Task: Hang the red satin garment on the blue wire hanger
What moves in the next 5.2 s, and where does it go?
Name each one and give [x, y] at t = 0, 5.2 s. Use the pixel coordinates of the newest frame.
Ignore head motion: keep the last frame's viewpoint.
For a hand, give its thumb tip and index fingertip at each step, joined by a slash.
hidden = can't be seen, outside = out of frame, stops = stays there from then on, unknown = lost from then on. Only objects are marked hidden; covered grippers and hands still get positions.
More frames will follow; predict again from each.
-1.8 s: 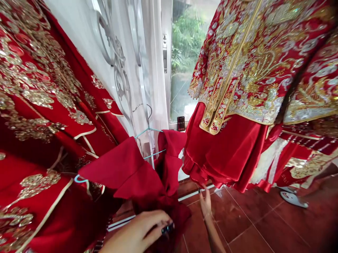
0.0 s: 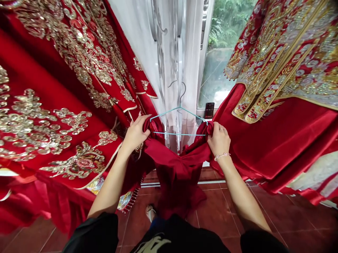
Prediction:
red satin dress: [177, 172] [181, 182]
right hand: [213, 134]/[211, 123] [227, 145]/[247, 130]

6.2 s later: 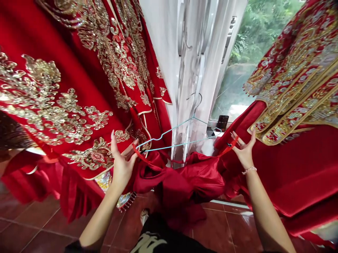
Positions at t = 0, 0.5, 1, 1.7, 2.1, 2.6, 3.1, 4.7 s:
red satin dress: [178, 184] [180, 187] [183, 188] [184, 189] [180, 190] [180, 188] [179, 189] [178, 185]
left hand: [140, 149]/[112, 130] [158, 144]/[146, 118] [161, 136]/[166, 131] [157, 131]/[158, 132] [162, 131]/[164, 131] [161, 174]/[162, 170] [149, 174]/[145, 176] [145, 142]/[140, 137]
right hand: [227, 145]/[252, 129] [229, 148]/[255, 130] [234, 152]/[263, 135] [246, 153]/[267, 132] [230, 146]/[239, 121] [227, 166]/[224, 159] [219, 177]/[220, 175] [242, 162]/[252, 154]

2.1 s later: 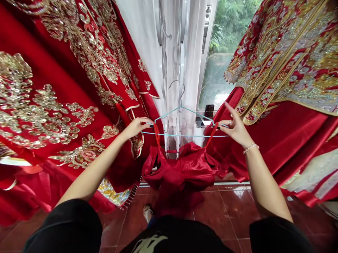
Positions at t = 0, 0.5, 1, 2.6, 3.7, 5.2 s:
red satin dress: [177, 176] [177, 177] [177, 178] [175, 175] [176, 173] [177, 168]
left hand: [153, 125]/[155, 125] [158, 166]/[159, 163] [146, 168]/[142, 171] [138, 137]/[131, 134] [152, 128]/[155, 119] [154, 114]/[146, 118]
right hand: [217, 129]/[222, 107] [216, 149]/[214, 144] [211, 160]/[212, 158] [228, 143]/[236, 135] [214, 135]/[211, 117] [215, 126]/[208, 122]

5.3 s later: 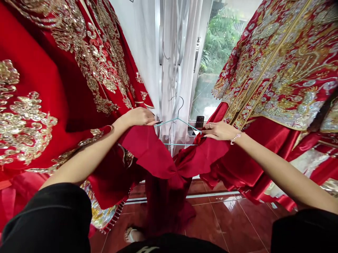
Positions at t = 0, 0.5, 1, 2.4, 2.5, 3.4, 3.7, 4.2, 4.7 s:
left hand: [157, 123]/[147, 125] [171, 123]/[164, 125] [199, 142]/[200, 138] unknown

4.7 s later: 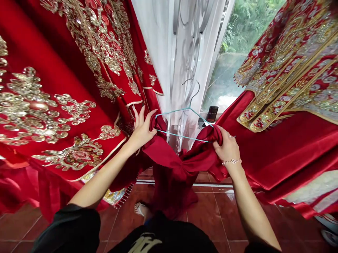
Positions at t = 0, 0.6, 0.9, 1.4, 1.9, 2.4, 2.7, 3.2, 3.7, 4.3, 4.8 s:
left hand: [154, 130]/[156, 111] [150, 128]/[154, 109] [150, 128]/[154, 112] [151, 131]/[159, 114] [153, 129]/[158, 113] [152, 126]/[157, 110] [148, 124]/[151, 105] [147, 124]/[150, 107] [140, 120]/[146, 113] [140, 125]/[146, 118] [148, 125]/[150, 116]
right hand: [216, 140]/[217, 126] [218, 138]/[218, 131] [219, 139]/[217, 129] [220, 141]/[220, 123] [217, 140]/[217, 124] [217, 141]/[216, 124] [222, 139]/[215, 125] [229, 139]/[224, 123] [229, 132]/[225, 133] [225, 141]/[226, 138] [227, 142]/[226, 134]

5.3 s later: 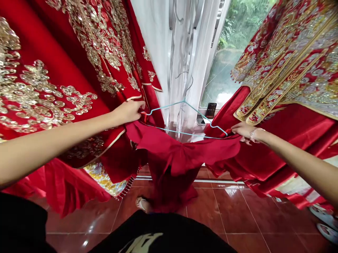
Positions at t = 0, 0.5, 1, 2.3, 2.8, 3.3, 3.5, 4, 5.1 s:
red satin dress: [177, 162] [175, 181] [175, 180] [172, 173] [173, 175] [167, 178] [166, 180] [164, 188] [172, 185]
blue wire hanger: [184, 118] [195, 114] [201, 113] [202, 109] [208, 113] [174, 118] stops
left hand: [138, 113]/[143, 109] [159, 139]/[166, 134] [161, 141]/[168, 136] [171, 137]/[169, 134] [171, 135]/[170, 138] [144, 150]/[144, 153] [143, 170]/[144, 174] [137, 180]/[134, 188] [171, 164]/[169, 170]
right hand: [230, 129]/[231, 133] [211, 158]/[209, 150] [209, 172]/[205, 166] [180, 144]/[176, 135] [181, 148]/[178, 138] [186, 151]/[184, 136] [188, 154]/[196, 138] [197, 158]/[207, 146] [188, 172]/[185, 158]

